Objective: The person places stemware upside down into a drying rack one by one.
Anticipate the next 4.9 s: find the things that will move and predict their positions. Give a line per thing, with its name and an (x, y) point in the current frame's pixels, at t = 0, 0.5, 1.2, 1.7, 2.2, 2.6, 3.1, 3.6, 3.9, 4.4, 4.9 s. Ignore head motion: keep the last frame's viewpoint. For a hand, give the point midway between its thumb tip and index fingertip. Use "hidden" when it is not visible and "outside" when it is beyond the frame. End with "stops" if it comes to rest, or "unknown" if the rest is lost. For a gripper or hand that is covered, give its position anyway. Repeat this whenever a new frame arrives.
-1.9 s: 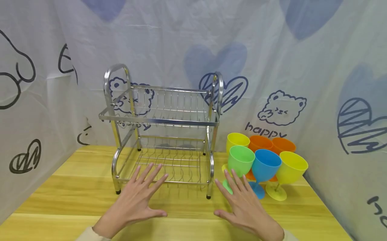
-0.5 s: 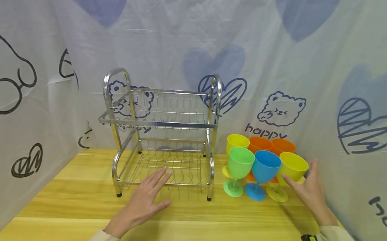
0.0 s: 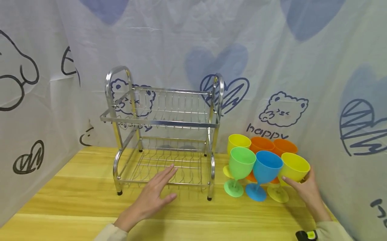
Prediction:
yellow plastic goblet: (293, 171) (305, 172) (283, 171) (251, 171) (226, 172) (215, 171) (216, 171) (217, 165) (219, 158) (220, 158) (222, 157)
left hand: (177, 176) (173, 173) (175, 164) (186, 162) (202, 162) (207, 163) (207, 164) (199, 155) (194, 151) (196, 154) (199, 151)
right hand: (287, 167) (300, 169) (280, 166) (247, 167) (222, 169) (212, 168) (213, 168) (222, 174) (229, 169) (226, 153) (224, 150)

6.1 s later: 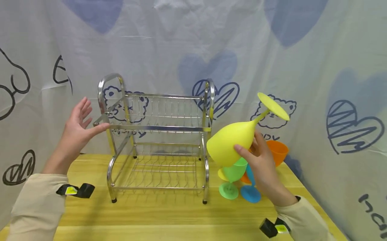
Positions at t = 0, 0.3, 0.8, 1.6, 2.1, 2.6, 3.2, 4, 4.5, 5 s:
yellow plastic goblet: (234, 141) (236, 131) (218, 114) (177, 92) (146, 92) (132, 97) (130, 106) (130, 108) stops
left hand: (100, 111) (105, 111) (109, 112) (109, 114) (109, 114) (109, 114) (108, 114) (108, 114) (108, 117) (103, 123)
right hand: (235, 134) (236, 122) (220, 106) (180, 90) (149, 89) (135, 95) (132, 107) (138, 102) (139, 99) (168, 98)

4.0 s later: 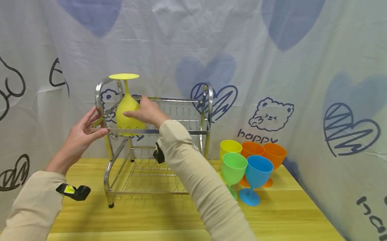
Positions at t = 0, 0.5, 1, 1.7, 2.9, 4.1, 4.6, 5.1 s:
blue plastic goblet: (258, 174) (258, 174) (258, 174) (258, 174) (258, 174) (263, 177) (249, 182) (223, 188)
left hand: (105, 117) (105, 120) (101, 126) (138, 156) (173, 177) (177, 182) (175, 177) (187, 176)
right hand: (137, 105) (138, 102) (168, 101) (230, 128) (260, 165) (259, 172) (247, 174) (224, 179)

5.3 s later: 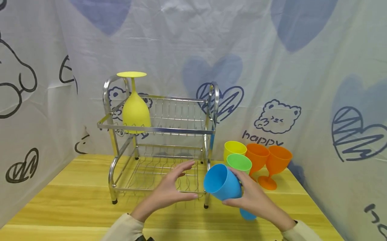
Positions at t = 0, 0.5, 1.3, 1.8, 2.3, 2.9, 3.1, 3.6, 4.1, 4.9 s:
blue plastic goblet: (225, 185) (212, 186) (211, 177) (204, 164) (207, 165) (211, 166) (214, 165) (216, 165) (223, 150) (209, 110)
left hand: (196, 175) (206, 178) (201, 171) (185, 160) (189, 160) (186, 158) (171, 147) (118, 129) (103, 114) (112, 113)
right hand: (220, 179) (209, 182) (212, 177) (218, 169) (215, 162) (216, 160) (219, 159) (221, 158) (228, 142) (209, 101)

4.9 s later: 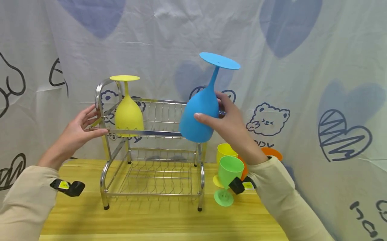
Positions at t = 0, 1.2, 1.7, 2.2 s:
blue plastic goblet: (201, 112) (162, 99) (157, 110) (156, 115)
right hand: (202, 104) (164, 95) (159, 106) (160, 111)

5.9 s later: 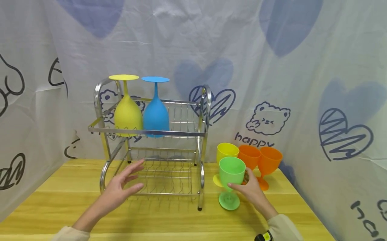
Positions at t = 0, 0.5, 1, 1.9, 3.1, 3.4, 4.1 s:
green plastic goblet: (232, 175) (227, 176) (213, 182) (207, 192) (195, 169) (197, 170) (199, 170)
left hand: (146, 168) (157, 176) (181, 176) (201, 186) (175, 168) (177, 168) (179, 168)
right hand: (231, 172) (226, 172) (212, 178) (203, 188) (216, 171) (208, 165) (205, 165)

